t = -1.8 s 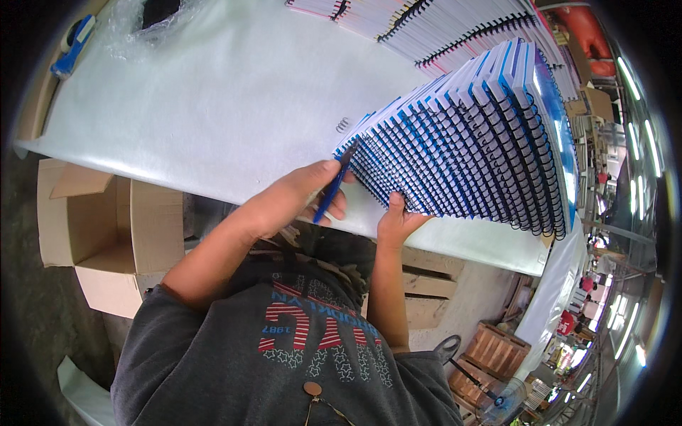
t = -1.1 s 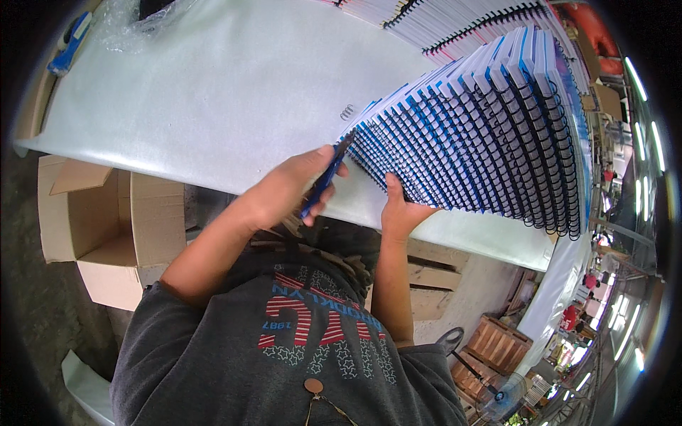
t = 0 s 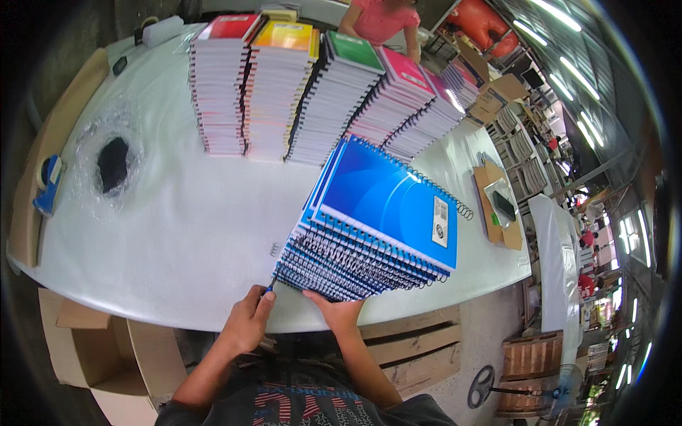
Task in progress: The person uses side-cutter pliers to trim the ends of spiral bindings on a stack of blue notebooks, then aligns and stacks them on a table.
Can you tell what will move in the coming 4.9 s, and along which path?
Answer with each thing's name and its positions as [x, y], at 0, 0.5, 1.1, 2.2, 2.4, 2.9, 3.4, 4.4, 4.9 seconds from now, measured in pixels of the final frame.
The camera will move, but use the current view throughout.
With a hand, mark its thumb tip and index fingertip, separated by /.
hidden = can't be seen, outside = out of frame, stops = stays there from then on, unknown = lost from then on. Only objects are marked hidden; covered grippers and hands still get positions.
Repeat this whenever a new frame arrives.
blue-handled side-cutter pliers: [269, 290] [260, 293] [260, 295] [267, 304] [267, 296] [271, 306] [266, 295] [265, 308] [261, 307]
left hand: [269, 294]/[266, 301] [270, 296]/[260, 301] [263, 299]/[250, 295] [253, 294]/[281, 308] [270, 301]/[262, 303] [259, 297]/[278, 308] [265, 299]/[261, 305] [250, 296]/[281, 310] [246, 294]/[279, 308]
right hand: [305, 291]/[351, 266] [299, 294]/[358, 263] [297, 297]/[356, 263] [305, 291]/[344, 269] [306, 290]/[345, 268] [303, 293]/[349, 266] [304, 296]/[358, 265] [306, 292]/[361, 269] [308, 293]/[365, 269]

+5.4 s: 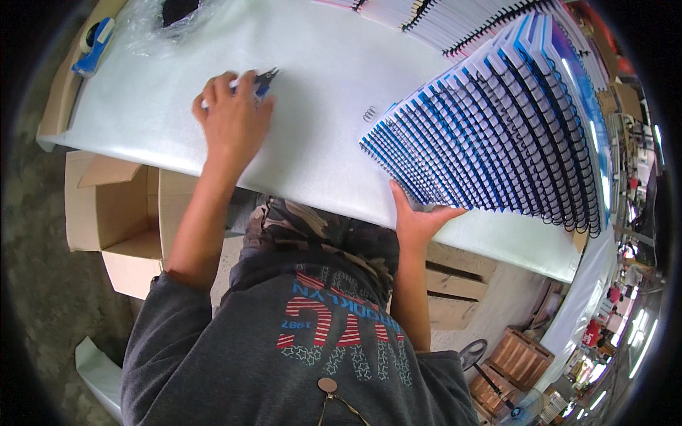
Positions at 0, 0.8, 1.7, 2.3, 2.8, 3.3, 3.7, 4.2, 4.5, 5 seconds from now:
blue-handled side-cutter pliers: [257, 84] [246, 97] stops
stack of blue spiral notebooks: [499, 133] [499, 133] [463, 99] [471, 74] [479, 81] [512, 102] [502, 93] [623, 198] [655, 246] [650, 233]
left hand: [262, 95]/[249, 69] outside [365, 87]/[376, 87] [371, 68]/[399, 78] [366, 64]/[395, 73] [381, 47]/[402, 47] outside/[410, 2] outside unknown
right hand: [391, 186]/[470, 187] [419, 213]/[468, 198] [475, 137]/[439, 115] [466, 160]/[458, 128] [491, 148]/[479, 119] [516, 131]/[509, 111] [568, 189]/[557, 126] [594, 177]/[594, 111] [621, 206]/[629, 122] [617, 190]/[618, 121]

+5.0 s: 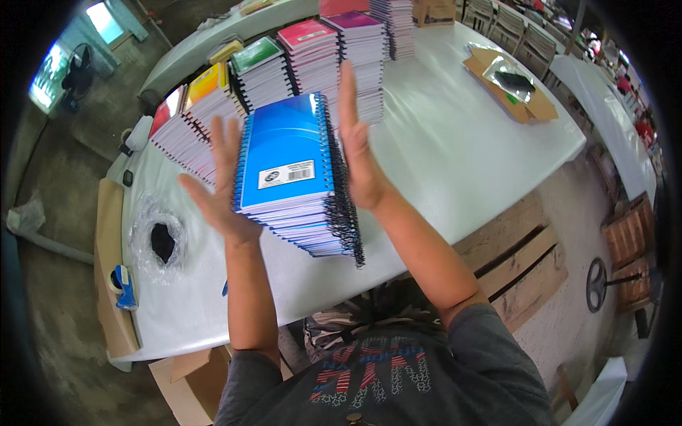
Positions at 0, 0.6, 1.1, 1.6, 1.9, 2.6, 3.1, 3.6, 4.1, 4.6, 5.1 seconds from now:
blue-handled side-cutter pliers: [226, 286] [226, 286] [226, 286] [226, 286] [226, 286] [226, 286] [226, 286] [226, 286] [226, 286] [226, 286] [236, 270]
stack of blue spiral notebooks: [294, 175] [300, 178] [299, 180] [302, 182] [302, 182] [296, 182] [327, 176] [301, 188] [311, 181] [318, 178] [319, 194]
left hand: [182, 177]/[227, 121] [220, 194]/[248, 167] [271, 202]/[287, 193] [255, 218]/[272, 208] [281, 277]/[296, 259] [267, 245]/[295, 232] [270, 200]/[301, 202] [192, 195]/[225, 153] [226, 147]/[242, 161] [224, 150]/[228, 147] [248, 273]/[227, 256]
right hand: [362, 129]/[353, 70] [325, 143]/[345, 116] [356, 165]/[367, 151] [374, 160]/[373, 148] [325, 151]/[308, 171] [369, 181]/[348, 190] [391, 235]/[379, 211] [422, 209]/[437, 133] [363, 184]/[379, 118] [362, 178]/[381, 119] [369, 205]/[404, 30]

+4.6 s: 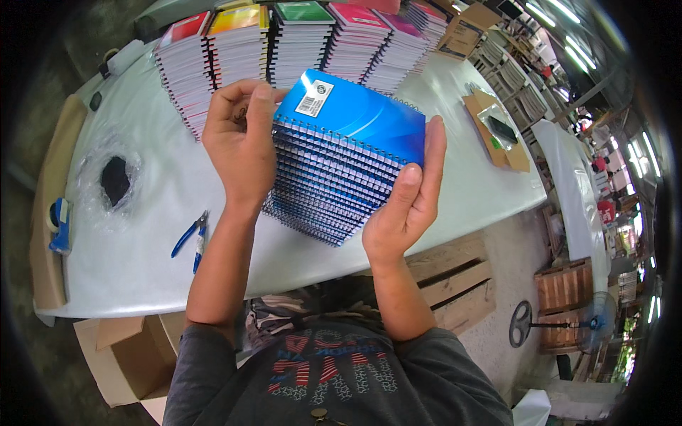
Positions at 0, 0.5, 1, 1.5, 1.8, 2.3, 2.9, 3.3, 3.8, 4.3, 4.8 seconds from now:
blue-handled side-cutter pliers: [195, 236] [199, 229] [248, 257] [288, 251] [289, 248] [287, 249] [287, 250] [286, 253] [286, 250] [284, 246] [281, 246]
stack of blue spiral notebooks: [343, 154] [333, 168] stops
left hand: [266, 86]/[265, 86] [205, 236]/[186, 212] [239, 243]/[262, 241] [280, 238]/[307, 236] [277, 233]/[307, 238] [276, 231]/[306, 244] [276, 234]/[309, 247] [273, 235]/[306, 249] [272, 233]/[306, 247] [268, 228]/[302, 243] [265, 227]/[306, 240]
right hand: [414, 169]/[438, 125] [531, 198]/[552, 104] [248, 214]/[245, 193] [279, 211]/[279, 197] [279, 210]/[280, 197] [278, 209]/[278, 198] [279, 203]/[278, 201] [274, 200]/[274, 192] [272, 205]/[269, 193] [271, 201]/[269, 192] [274, 198]/[270, 195]

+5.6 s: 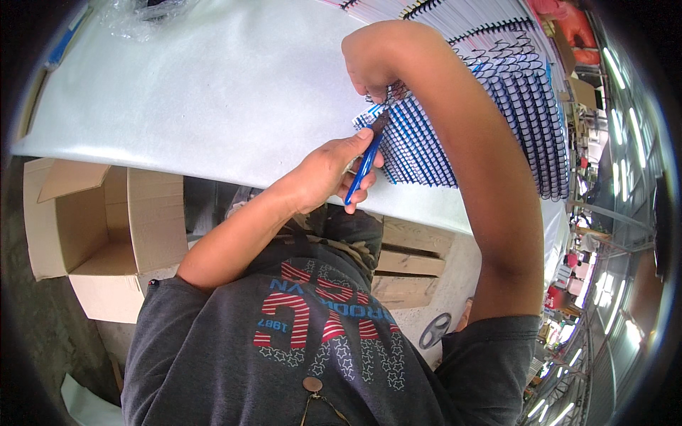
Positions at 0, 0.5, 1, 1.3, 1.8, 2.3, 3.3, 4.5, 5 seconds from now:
blue-handled side-cutter pliers: [368, 152] [370, 151] [375, 153] [376, 157] [386, 155] [385, 149] [383, 142] [397, 139] [408, 138]
left hand: [365, 128]/[381, 167] [366, 124]/[385, 162] [369, 125]/[392, 162] [376, 134]/[389, 172] [386, 125]/[403, 167] [383, 122]/[402, 163] [378, 111]/[398, 151] [386, 99]/[415, 145] [402, 99]/[428, 150]
right hand: [387, 91]/[374, 88] [388, 92]/[371, 88] [388, 89]/[372, 85] [390, 87]/[374, 83] [403, 85]/[386, 79] [396, 79]/[377, 81] [368, 68]/[362, 69] [407, 76]/[383, 72] [432, 74]/[416, 63]

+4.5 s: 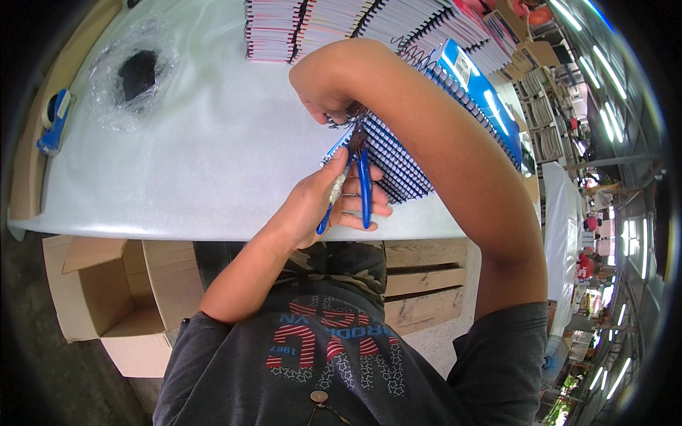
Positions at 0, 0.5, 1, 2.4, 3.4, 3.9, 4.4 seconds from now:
blue-handled side-cutter pliers: [353, 173] [359, 170] [363, 167] [385, 171] [385, 159] [386, 152] [392, 148]
left hand: [332, 141]/[372, 172] [341, 139]/[382, 173] [346, 134]/[388, 168] [367, 139]/[410, 182] [358, 126]/[405, 176] [340, 116]/[409, 161] [360, 111]/[416, 159]
right hand: [348, 114]/[329, 116] [362, 106]/[350, 99] [361, 105]/[343, 106] [394, 77]/[396, 66] [372, 74]/[365, 63] [365, 71]/[358, 58] [354, 56]/[346, 40]

